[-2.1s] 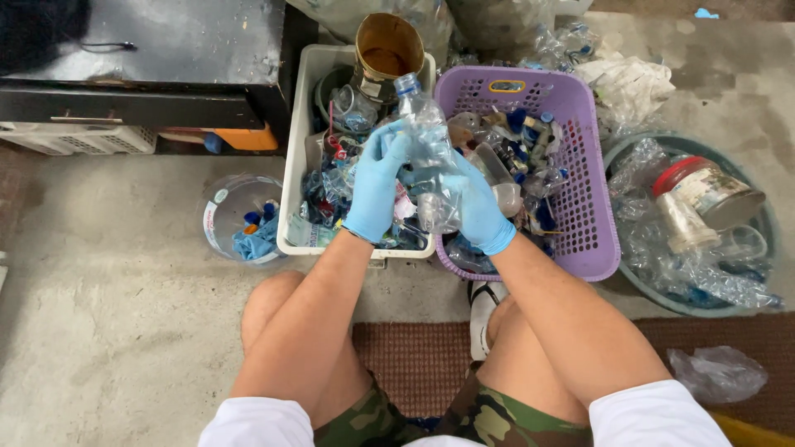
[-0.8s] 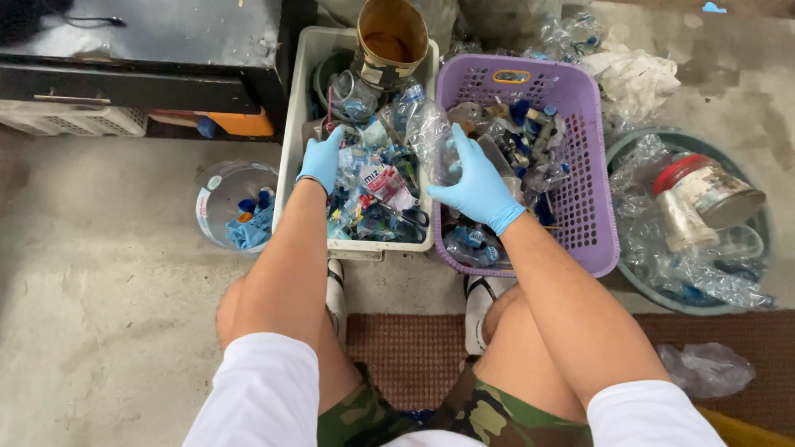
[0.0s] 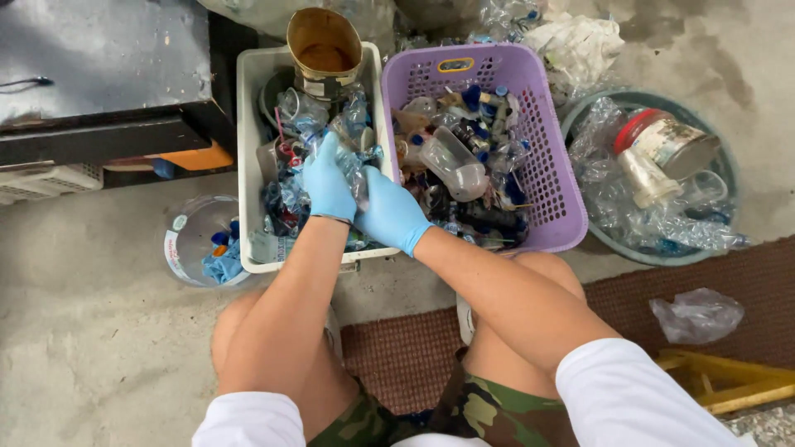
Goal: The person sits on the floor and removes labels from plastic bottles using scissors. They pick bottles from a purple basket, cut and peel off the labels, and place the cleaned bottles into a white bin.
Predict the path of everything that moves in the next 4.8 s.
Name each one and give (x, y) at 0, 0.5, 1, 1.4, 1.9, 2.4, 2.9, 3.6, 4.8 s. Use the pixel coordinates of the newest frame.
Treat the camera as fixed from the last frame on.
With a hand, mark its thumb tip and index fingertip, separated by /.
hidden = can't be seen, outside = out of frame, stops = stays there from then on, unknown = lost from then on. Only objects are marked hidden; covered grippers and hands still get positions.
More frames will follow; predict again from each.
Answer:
clear plastic bottle with blue neck ring: (352, 168) (344, 156) (404, 139) (617, 148) (711, 221) (720, 167) hidden hidden hidden
crumpled clear plastic bottle: (703, 233) (703, 233) (703, 233) (703, 233) (703, 233) (703, 233) (703, 233) (703, 233) (654, 294)
purple plastic basket: (482, 147) (482, 147) (482, 147) (485, 172) (486, 169) (491, 163) (486, 159) (483, 158) (480, 155)
left hand: (330, 135)/(324, 142) (340, 139)/(326, 158) (379, 129)/(365, 123) (469, 277)/(470, 246) (471, 289)/(479, 270) (469, 287)/(477, 271) (458, 292)/(466, 274) (452, 295)/(457, 275) (453, 296)/(459, 277)
right hand: (353, 206)/(361, 185) (365, 203)/(363, 191) (421, 181)/(427, 161) (598, 158)/(598, 170) (687, 226)/(714, 238) (670, 180)/(708, 184) (670, 156)/(708, 162) (694, 184)/(744, 182) (617, 288)/(643, 293)

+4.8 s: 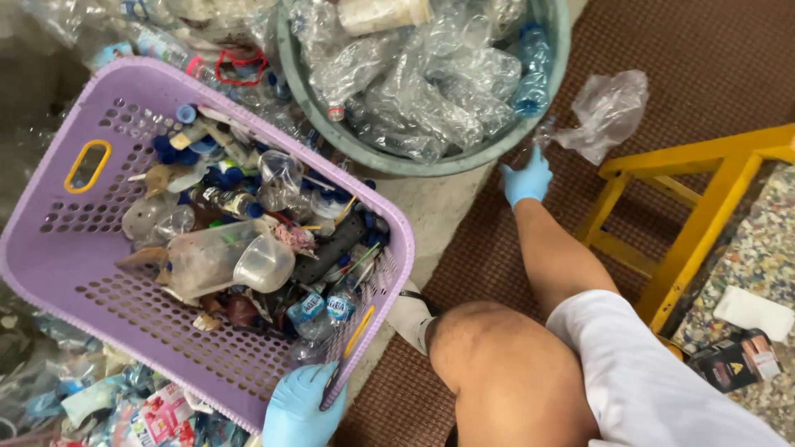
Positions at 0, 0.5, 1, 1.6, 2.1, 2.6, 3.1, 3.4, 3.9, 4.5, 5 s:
crumpled clear plastic bottle: (542, 137) (609, 55) (515, 15) (515, 15) (515, 15) (515, 15) (515, 15) (515, 15) hidden hidden hidden
purple plastic basket: (211, 246) (214, 243) (218, 259) (207, 259) (203, 253) (212, 251) (210, 260) (210, 260) (210, 260) (204, 271) (212, 249)
clear rectangular plastic container: (211, 260) (211, 260) (211, 260) (211, 260) (216, 243) (206, 244) (171, 269) (165, 313) (60, 420) (141, 422) (141, 422)
small round clear plastic cup: (263, 263) (263, 263) (263, 263) (276, 255) (282, 258) (273, 249) (264, 273) (270, 302) (163, 361) (173, 367) (173, 367)
small bottle with dark ABC label: (229, 201) (229, 201) (229, 201) (229, 201) (229, 201) (229, 201) (229, 201) (229, 201) (229, 201) (229, 201) (214, 186)
left hand: (344, 389)/(334, 364) (341, 382)/(334, 357) (346, 378)/(335, 365) (354, 379)/(334, 373) (348, 376)/(330, 382) (349, 368)/(332, 366) (289, 352)/(196, 353) (192, 332)/(151, 322) (102, 400)/(42, 439) (255, 374)/(237, 367) (294, 348)/(287, 362)
right hand: (504, 165)/(530, 146) (579, 102)/(620, 75) (452, 117)/(451, 75) (281, 272)/(261, 238) (284, 276)/(271, 249) (266, 258)/(256, 251) (262, 254)/(241, 258) (257, 285)/(233, 291) (164, 360)/(135, 365) (204, 250)/(192, 241) (242, 202)/(228, 191)

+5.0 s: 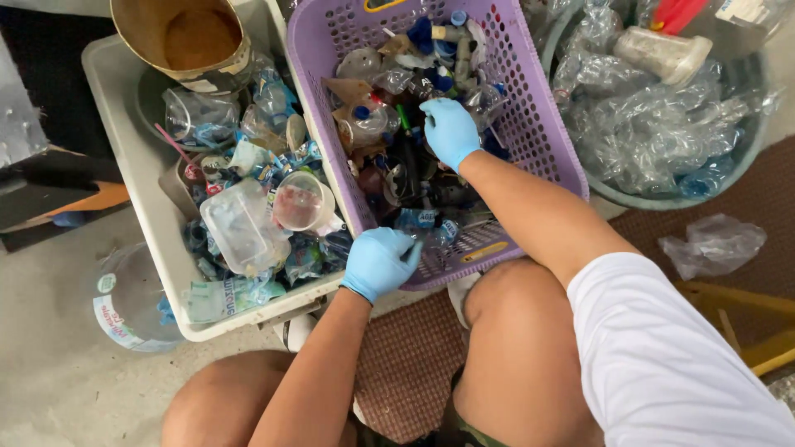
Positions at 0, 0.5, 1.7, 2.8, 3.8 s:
purple plastic basket: (435, 130) (432, 124) (432, 162) stops
small bottle with dark ABC label: (429, 94) (434, 84) (216, 205) (149, 207) (132, 204)
scissors with dark handles: hidden hidden (323, 246) (319, 229) (298, 319)
left hand: (419, 246)/(405, 254) (420, 241)/(404, 252) (229, 192)/(220, 185) (150, 207)/(145, 188) (112, 199)/(144, 190)
right hand: (426, 122)/(423, 107) (432, 105)/(446, 89) (323, 264)/(323, 237) (354, 254)/(325, 219) (309, 328)/(305, 323)

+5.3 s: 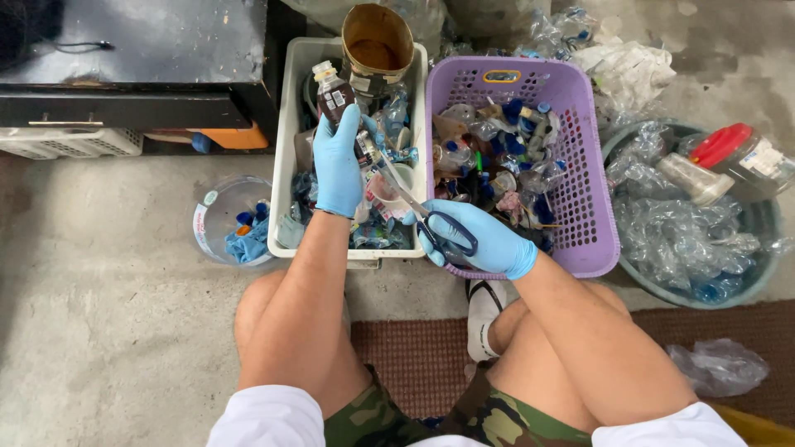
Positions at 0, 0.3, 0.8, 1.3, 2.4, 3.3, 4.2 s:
small bottle with dark ABC label: (343, 112) (337, 120) (329, 123) (334, 111) (341, 118) (311, 120) (378, 138)
scissors with dark handles: (420, 212) (412, 220) (397, 218) (406, 221) (405, 208) (401, 230) (399, 234)
left hand: (350, 106)/(353, 111) (336, 112)/(341, 107) (320, 107)/(340, 107) (330, 110)/(333, 96) (331, 115)/(346, 107) (297, 115)/(319, 102) (385, 138)/(369, 111)
right hand: (432, 215)/(424, 224) (413, 231)/(408, 223) (397, 234)/(394, 222) (404, 234)/(396, 229) (404, 224)/(392, 212) (413, 228)/(414, 224) (390, 198)/(405, 159)

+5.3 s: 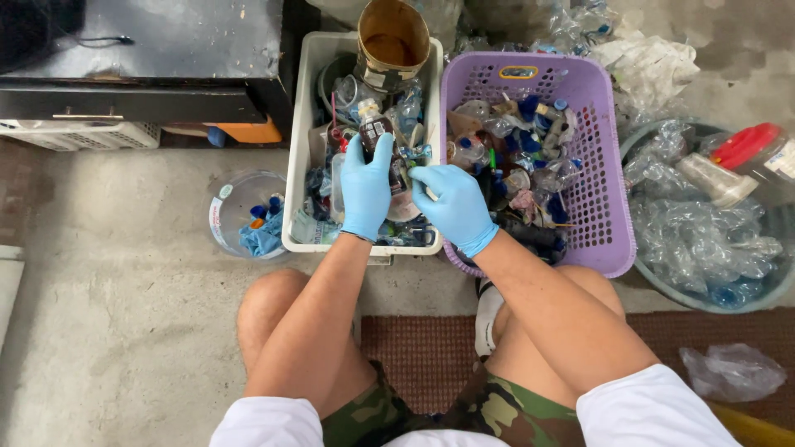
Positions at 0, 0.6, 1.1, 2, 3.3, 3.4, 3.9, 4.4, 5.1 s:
small bottle with dark ABC label: (383, 147) (386, 144) (388, 141) (393, 151) (387, 135) (388, 135) (404, 145) (411, 148) (412, 144)
left hand: (389, 135)/(373, 129) (398, 136)/(377, 129) (393, 129)/(384, 127) (407, 144)/(386, 134) (389, 127)/(364, 108) (392, 128)/(368, 108) (410, 143)/(407, 122) (405, 150)/(403, 121) (413, 144)/(395, 114)
right hand: (413, 178)/(410, 173) (411, 187)/(410, 184) (419, 176)/(420, 172) (407, 195)/(411, 195) (405, 180)/(411, 171) (412, 174)/(414, 172) (438, 153)/(436, 163) (462, 139)/(457, 146) (438, 155)/(439, 152)

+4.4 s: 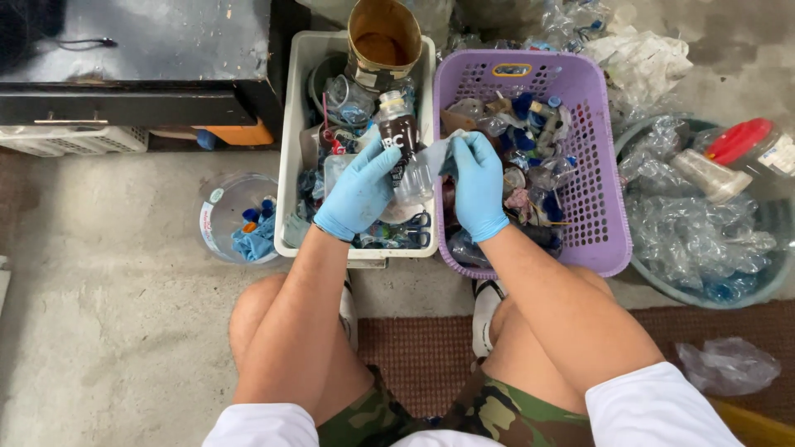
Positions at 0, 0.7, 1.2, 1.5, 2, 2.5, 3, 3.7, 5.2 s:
small bottle with dark ABC label: (404, 147) (406, 142) (402, 147) (404, 141) (404, 145) (413, 145) (393, 153) (406, 162) (411, 165)
left hand: (399, 148)/(396, 119) (406, 143)/(388, 112) (427, 162)/(404, 144) (411, 148)/(408, 131) (420, 154)/(400, 140) (417, 153)/(404, 125) (405, 147)/(400, 137) (408, 149)/(403, 129) (424, 163)/(411, 140)
right hand: (456, 137)/(451, 144) (431, 153)/(432, 151) (409, 163)/(422, 142) (428, 148)/(436, 145) (435, 149)/(429, 137) (425, 158)/(434, 152) (408, 169)/(430, 178) (424, 153)/(431, 142) (446, 144)/(458, 143)

